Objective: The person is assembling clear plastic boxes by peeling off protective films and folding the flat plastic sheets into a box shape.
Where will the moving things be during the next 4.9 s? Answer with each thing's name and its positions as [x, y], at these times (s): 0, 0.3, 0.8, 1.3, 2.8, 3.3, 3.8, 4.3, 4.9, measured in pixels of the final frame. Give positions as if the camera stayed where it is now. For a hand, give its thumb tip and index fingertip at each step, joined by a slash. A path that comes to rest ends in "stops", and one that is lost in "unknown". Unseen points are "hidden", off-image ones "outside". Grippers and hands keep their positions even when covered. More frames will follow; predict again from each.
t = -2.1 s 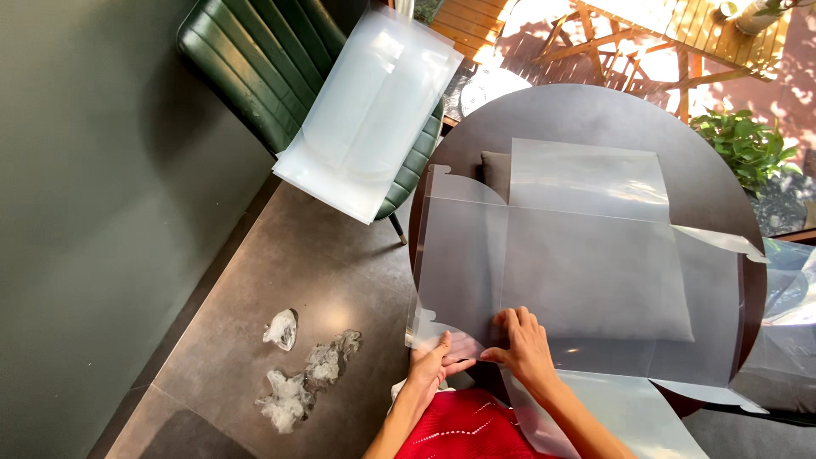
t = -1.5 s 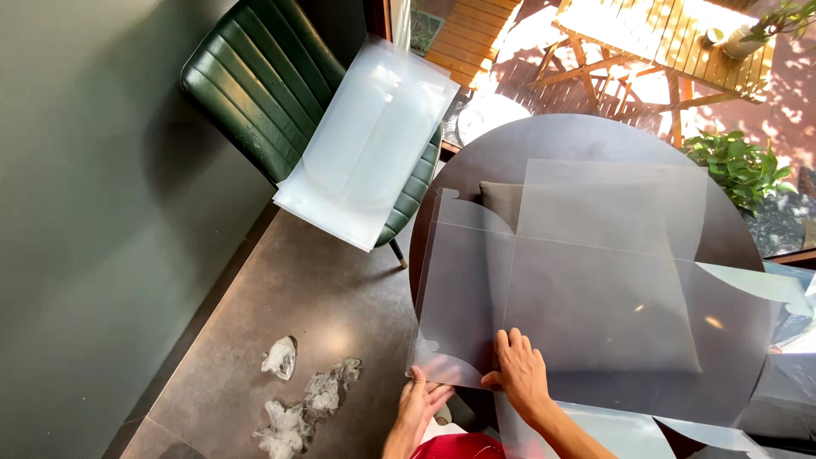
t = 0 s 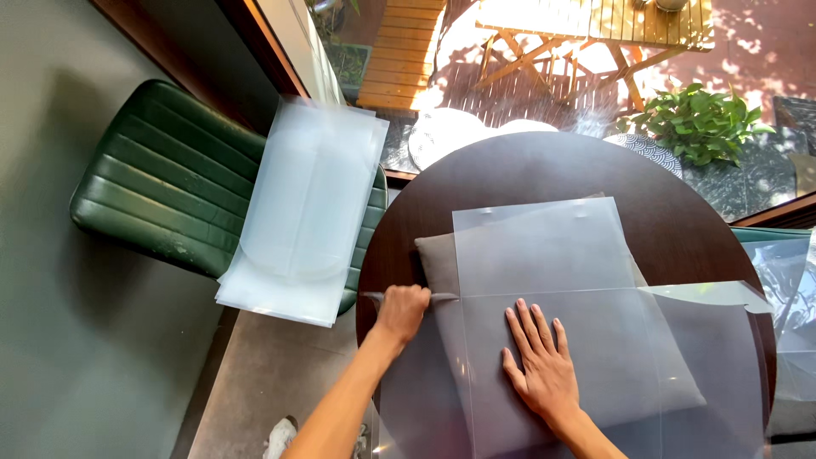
clear plastic box sheet: [561, 372] [562, 368] [560, 367] [556, 368] [556, 386] [583, 433] [579, 403] [599, 406] [588, 394]
left hand: [412, 300]/[421, 309] [418, 314]/[431, 297] [455, 336]/[452, 296] [422, 335]/[410, 300] outside/[430, 389] outside [585, 434]/[539, 381] [593, 427]/[565, 390] outside/[509, 458]
right hand: [506, 352]/[510, 311] [508, 351]/[510, 309] [508, 349]/[510, 309] [508, 352]/[509, 311] [443, 321]/[445, 283] outside outside [601, 412]/[582, 373] [489, 356]/[469, 330]

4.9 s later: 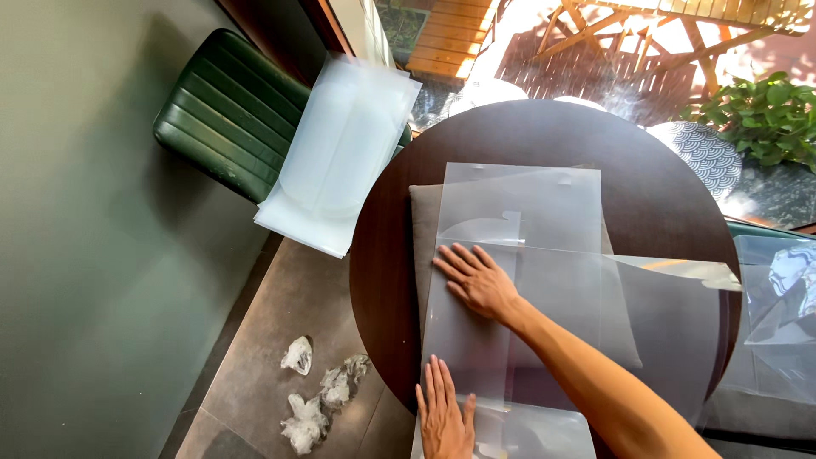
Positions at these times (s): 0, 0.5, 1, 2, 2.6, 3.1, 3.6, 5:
clear plastic box sheet: [523, 329] [519, 327] [519, 306] [531, 314] [513, 308] [507, 300] stops
left hand: [471, 395]/[441, 363] [437, 371]/[420, 359] [423, 328]/[421, 329] [449, 323]/[432, 275] [482, 345]/[474, 346] [522, 382]/[522, 382] [532, 378]/[516, 357] [516, 363]/[513, 353]
right hand: [448, 286]/[433, 260] [455, 271]/[445, 244] [647, 365]/[663, 341] [628, 356]/[651, 319] [507, 346]/[535, 302] [530, 301]/[551, 258] [558, 265]/[576, 233] [566, 261]/[582, 232]

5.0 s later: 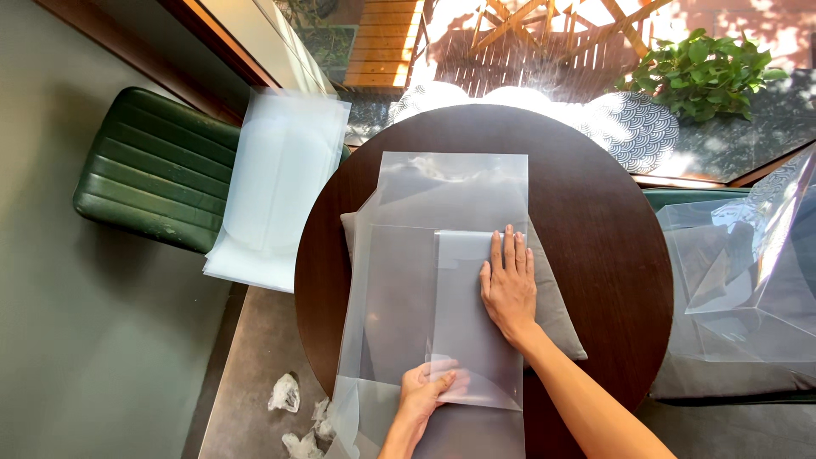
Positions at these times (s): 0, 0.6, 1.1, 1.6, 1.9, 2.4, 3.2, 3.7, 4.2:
left hand: [457, 376]/[457, 365] [494, 378]/[478, 333] [497, 379]/[493, 328] [477, 374]/[435, 335] [439, 373]/[429, 356] [440, 382]/[441, 382] [450, 321]/[437, 306] [432, 287]/[392, 247] [428, 282]/[400, 240]
right hand: [487, 265]/[496, 234] [485, 265]/[497, 232] [500, 337]/[506, 306] [504, 400]/[504, 394] [502, 404]/[510, 410] [516, 335]/[505, 359] [610, 327]/[657, 282] [513, 235]/[525, 214] [453, 174]/[467, 156]

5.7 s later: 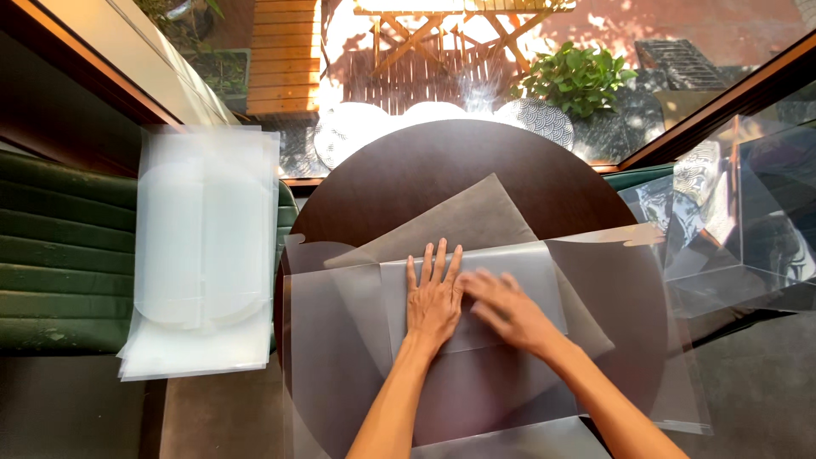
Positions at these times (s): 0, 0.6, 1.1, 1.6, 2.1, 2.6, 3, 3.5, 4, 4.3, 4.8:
clear plastic box sheet: [478, 342] [477, 341] [478, 343] [476, 361] [475, 371] [470, 425] [480, 425] [475, 426] [463, 430] [470, 432] [473, 428]
left hand: [462, 277]/[459, 248] [447, 296]/[440, 262] [398, 312]/[370, 301] [384, 254]/[384, 242] outside outside outside outside outside outside outside
right hand: [470, 327]/[458, 290] [481, 284]/[502, 246] [528, 330]/[549, 287] outside [469, 425]/[457, 401] outside outside outside outside outside outside

